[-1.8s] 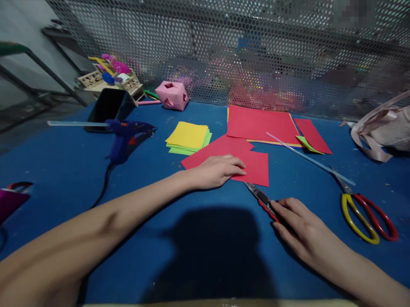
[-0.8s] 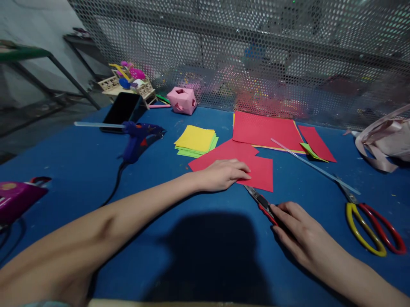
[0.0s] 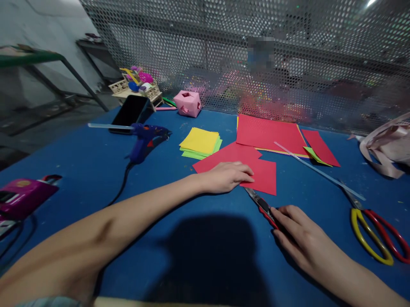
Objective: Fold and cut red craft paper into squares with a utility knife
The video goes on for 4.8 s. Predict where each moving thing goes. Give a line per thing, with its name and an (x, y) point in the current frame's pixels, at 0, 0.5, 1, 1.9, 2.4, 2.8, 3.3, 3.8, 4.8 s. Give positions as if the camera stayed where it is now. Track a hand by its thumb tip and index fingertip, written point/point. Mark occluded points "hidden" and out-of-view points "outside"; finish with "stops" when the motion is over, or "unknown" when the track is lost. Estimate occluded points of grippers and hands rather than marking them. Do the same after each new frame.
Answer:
red paper squares: (259, 176) (259, 176) (259, 176) (260, 174) (258, 160) (204, 140) (207, 140) (203, 141) (203, 141)
rectangular red paper strip: (227, 156) (227, 156) (227, 156) (227, 156) (227, 156) (227, 156) (221, 171) (255, 171) (255, 171)
left hand: (245, 181)/(253, 184) (245, 181)/(253, 183) (243, 180)/(253, 184) (243, 182)/(248, 152) (243, 160)/(241, 163) (201, 141)/(193, 134) (202, 141)/(202, 136) (237, 169)/(239, 161) (240, 180)/(242, 187)
right hand: (278, 229)/(265, 212) (274, 228)/(263, 212) (278, 233)/(262, 218) (271, 162)/(272, 165) (280, 148)/(281, 150) (268, 162)/(267, 161) (249, 156)/(249, 151) (282, 156)/(281, 154) (266, 181)/(260, 183)

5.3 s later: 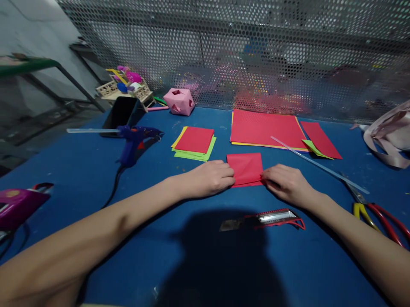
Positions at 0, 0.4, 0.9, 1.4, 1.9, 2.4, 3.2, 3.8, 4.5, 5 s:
left hand: (232, 183)/(230, 186) (231, 186)/(227, 187) (231, 185)/(225, 188) (232, 186)/(226, 189) (232, 185)/(227, 189) (232, 185)/(226, 189) (237, 192)/(235, 194) (272, 219)/(252, 196) (296, 239)/(272, 198) (300, 240)/(273, 196)
right hand: (266, 181)/(261, 183) (267, 182)/(263, 185) (267, 182)/(264, 185) (267, 183)/(264, 185) (268, 183)/(265, 186) (268, 182)/(266, 186) (272, 183)/(264, 188) (272, 182)/(264, 188) (257, 178)/(243, 180) (242, 172)/(231, 174)

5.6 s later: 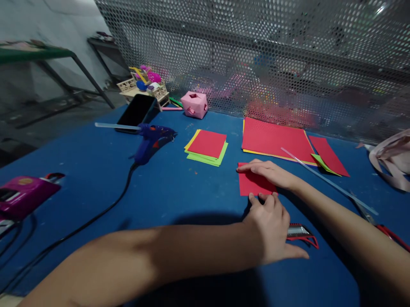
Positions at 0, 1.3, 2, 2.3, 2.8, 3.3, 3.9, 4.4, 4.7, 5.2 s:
rectangular red paper strip: (255, 181) (251, 184) (256, 179) (250, 182) (256, 178) (261, 168) (270, 187) (268, 187) stops
left hand: (311, 258)/(282, 205) (309, 258)/(281, 209) (307, 254)/(282, 208) (308, 255)/(281, 208) (307, 250)/(281, 208) (308, 249)/(284, 211) (261, 188)/(260, 190) (261, 205)/(260, 210) (261, 206)/(260, 209) (261, 209)/(258, 211)
right hand: (250, 168)/(237, 171) (246, 184)/(232, 170) (267, 187)/(262, 166) (246, 186)/(237, 166) (262, 171)/(253, 160) (275, 162)/(274, 160) (286, 209)/(278, 198) (288, 210)/(278, 205) (288, 211)/(274, 205) (283, 201)/(281, 193)

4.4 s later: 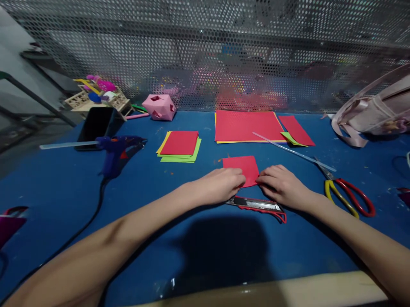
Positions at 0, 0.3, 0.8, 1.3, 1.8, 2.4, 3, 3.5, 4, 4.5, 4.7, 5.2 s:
red and black utility knife: (252, 205) (252, 205) (252, 205) (252, 205) (252, 205) (252, 205) (252, 205) (252, 205) (252, 205) (254, 203) (256, 205) (279, 162)
left hand: (237, 187)/(238, 192) (238, 188)/(238, 191) (237, 191)/(237, 192) (233, 193)/(234, 197) (238, 190)/(238, 195) (236, 196)/(241, 201) (234, 200)/(237, 205) (232, 196)/(232, 201) (229, 202)/(226, 207) (233, 171)/(231, 156) (232, 176)/(232, 157) (232, 175)/(236, 157)
right hand: (261, 186)/(254, 184) (262, 187)/(251, 184) (257, 179)/(256, 172) (257, 176)/(255, 171) (263, 181)/(259, 182) (259, 190)/(250, 188) (265, 185)/(255, 185) (257, 194)/(243, 196) (267, 192)/(255, 194) (263, 211)/(254, 197) (267, 211)/(253, 204) (284, 168)/(279, 161)

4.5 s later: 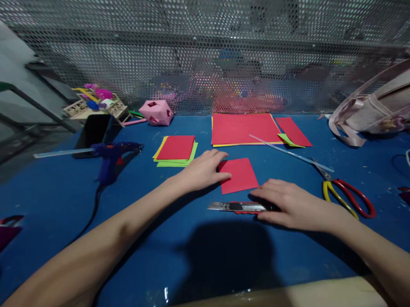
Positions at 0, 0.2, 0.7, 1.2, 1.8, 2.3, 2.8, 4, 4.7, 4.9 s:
red and black utility knife: (249, 206) (251, 209) (275, 164) (281, 172) (292, 195) (295, 194) (295, 198) (296, 203) (295, 209) (294, 210)
rectangular red paper strip: (238, 175) (239, 175) (238, 175) (241, 177) (240, 178) (248, 180) (244, 175) (246, 179) stops
left hand: (230, 174)/(227, 159) (229, 179)/(228, 160) (229, 178)/(233, 160) (227, 177)/(228, 183) (226, 178)/(225, 182) (226, 185)/(234, 192) (227, 171)/(231, 151) (244, 183)/(253, 184) stops
right hand: (259, 214)/(250, 200) (263, 215)/(249, 208) (281, 170)/(276, 162) (285, 178)/(278, 169) (301, 203)/(290, 192) (301, 203)/(289, 193) (303, 208)/(291, 197) (304, 216)/(290, 204) (302, 223)/(287, 210) (301, 224)/(287, 210)

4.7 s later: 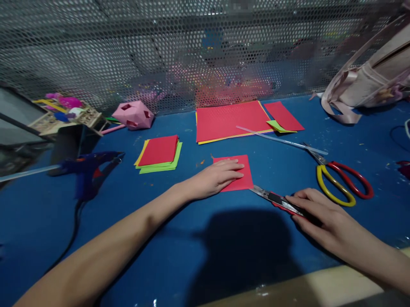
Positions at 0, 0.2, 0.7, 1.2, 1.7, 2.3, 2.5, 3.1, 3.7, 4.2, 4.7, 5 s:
red and black utility knife: (283, 203) (282, 203) (278, 204) (275, 205) (270, 206) (266, 206) (266, 207) (262, 207) (255, 206) (250, 206) (247, 206) (245, 205)
right hand: (294, 214)/(280, 202) (293, 215)/(279, 202) (291, 216)/(276, 204) (289, 217)/(275, 204) (284, 222)/(271, 208) (278, 221)/(264, 208) (277, 221)/(264, 207) (272, 220)/(259, 207) (265, 220)/(252, 207) (260, 220)/(247, 210) (257, 219)/(245, 210) (255, 220)/(245, 214)

